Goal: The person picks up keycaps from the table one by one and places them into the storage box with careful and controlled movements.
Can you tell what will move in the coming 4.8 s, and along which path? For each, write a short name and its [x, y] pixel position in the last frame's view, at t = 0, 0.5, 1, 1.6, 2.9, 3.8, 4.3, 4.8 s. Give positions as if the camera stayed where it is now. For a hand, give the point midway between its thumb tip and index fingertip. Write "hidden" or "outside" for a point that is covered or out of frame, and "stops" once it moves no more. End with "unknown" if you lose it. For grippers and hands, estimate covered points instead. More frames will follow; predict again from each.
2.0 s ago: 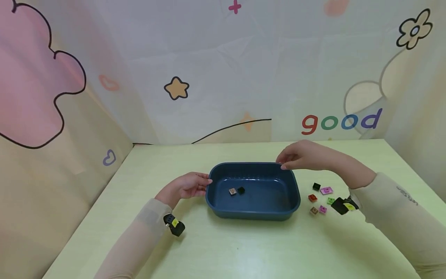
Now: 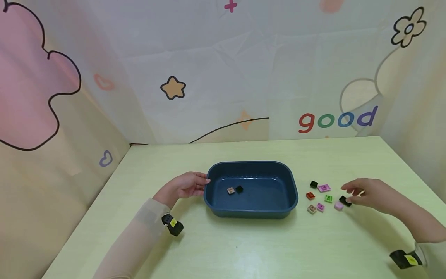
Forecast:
wide black keycap: [345, 201] [345, 201] [345, 201] [345, 200] [342, 164] [318, 144] [298, 143] [285, 143]
right hand: [340, 192] [343, 196] [342, 198] [341, 196] [339, 165] [315, 147] [297, 145] [284, 145]

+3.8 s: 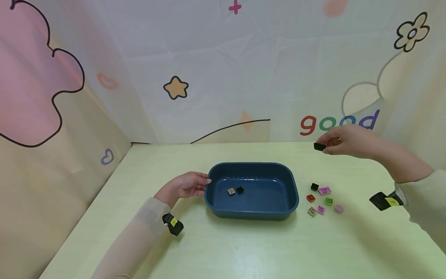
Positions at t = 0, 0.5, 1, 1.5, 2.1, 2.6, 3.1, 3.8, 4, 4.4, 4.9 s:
wide black keycap: [319, 146] [300, 145] [286, 144] [273, 146] [257, 152] [249, 158] [241, 165] [232, 170] [229, 173] [227, 178] [224, 182]
right hand: [317, 149] [298, 148] [285, 147] [274, 148] [258, 153] [251, 158] [242, 164] [232, 169] [230, 171] [228, 175] [225, 179]

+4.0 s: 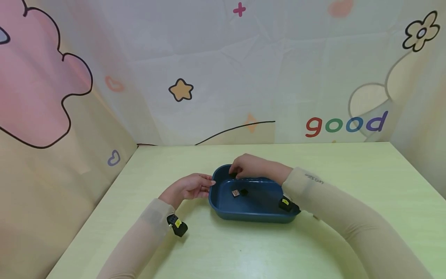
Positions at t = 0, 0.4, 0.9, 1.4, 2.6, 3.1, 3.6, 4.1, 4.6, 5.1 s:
wide black keycap: [233, 175] [231, 179] [228, 184] [227, 186] stops
right hand: [234, 173] [232, 177] [230, 180] [230, 183] [230, 184] [232, 181] [237, 174] [250, 169] [274, 171] [302, 176]

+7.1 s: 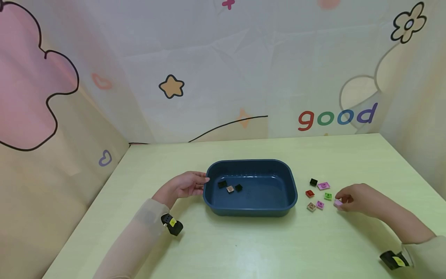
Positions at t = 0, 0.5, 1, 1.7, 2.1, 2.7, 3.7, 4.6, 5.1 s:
pale pink keycap: [338, 203] [338, 204] [341, 199] [345, 187] [336, 175] [328, 158] [305, 144] [272, 142] [253, 149]
right hand: [331, 199] [332, 199] [336, 196] [339, 186] [328, 174] [320, 160] [300, 148] [269, 145] [252, 152]

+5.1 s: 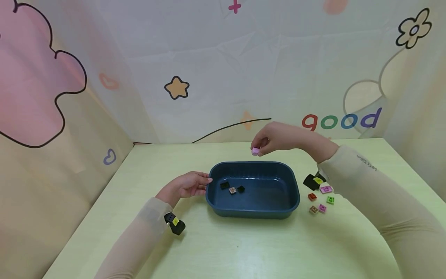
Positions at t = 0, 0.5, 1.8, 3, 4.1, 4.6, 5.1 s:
pale pink keycap: [256, 151] [241, 163] [232, 188] [225, 197] stops
right hand: [255, 154] [241, 164] [230, 187] [227, 193] [226, 194] [225, 189] [229, 180]

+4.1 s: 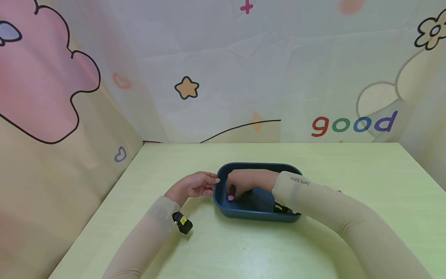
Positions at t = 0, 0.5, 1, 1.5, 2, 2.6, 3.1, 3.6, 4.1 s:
right hand: [233, 195] [233, 190] [237, 181] [242, 176] [258, 169] [285, 168] [311, 174] [326, 186] [333, 195]

